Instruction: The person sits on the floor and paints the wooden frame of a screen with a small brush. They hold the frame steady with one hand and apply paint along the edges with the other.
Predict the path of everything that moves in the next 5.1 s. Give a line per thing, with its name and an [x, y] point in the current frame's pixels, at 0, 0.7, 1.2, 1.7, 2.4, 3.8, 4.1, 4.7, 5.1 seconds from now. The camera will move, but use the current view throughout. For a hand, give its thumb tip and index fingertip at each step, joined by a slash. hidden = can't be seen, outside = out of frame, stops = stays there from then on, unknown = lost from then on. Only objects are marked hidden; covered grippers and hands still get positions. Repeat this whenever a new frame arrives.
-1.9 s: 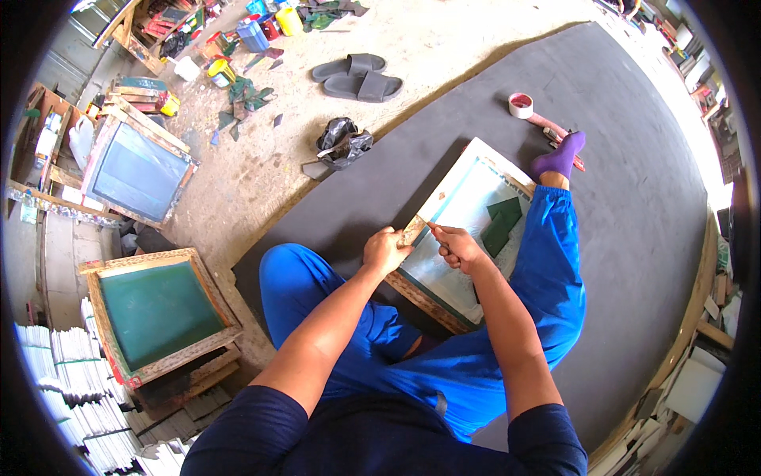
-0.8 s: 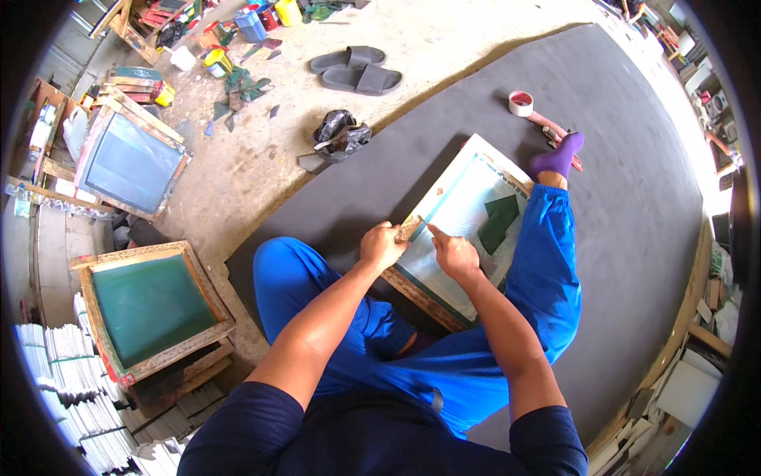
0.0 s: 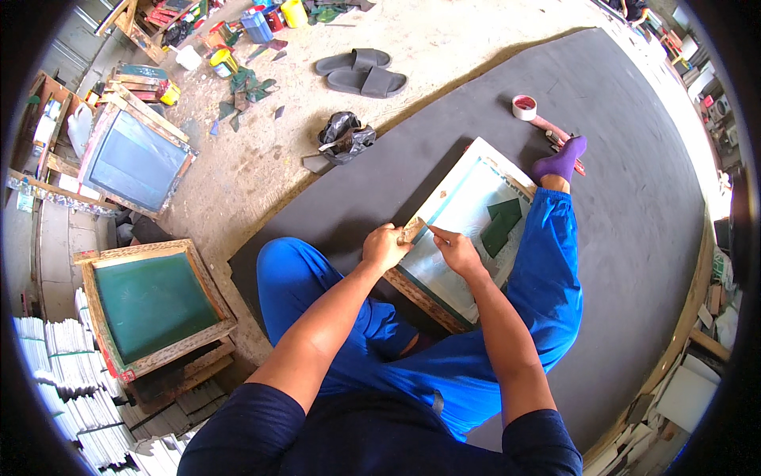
right hand: [436, 238]/[432, 225] [440, 234]/[437, 220] [441, 233]/[436, 220] [441, 230]/[436, 218] [441, 224]/[437, 210] [436, 235]/[433, 221] [432, 233]/[428, 223] [438, 240]/[435, 228] [435, 248]/[431, 233]

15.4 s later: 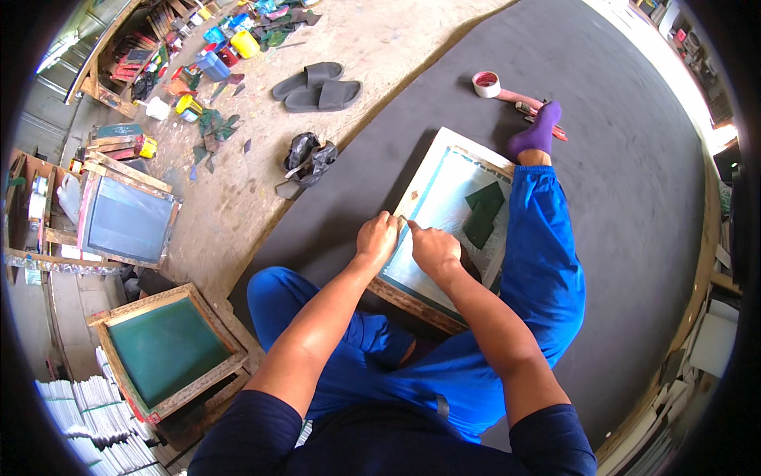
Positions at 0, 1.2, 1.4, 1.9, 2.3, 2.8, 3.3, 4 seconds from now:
left hand: [391, 227]/[389, 226] [395, 224]/[391, 225] [395, 224]/[391, 225] [393, 225]/[387, 225] [393, 247]/[377, 234] [396, 249]/[382, 237] [396, 251]/[381, 240] [394, 260]/[380, 244]

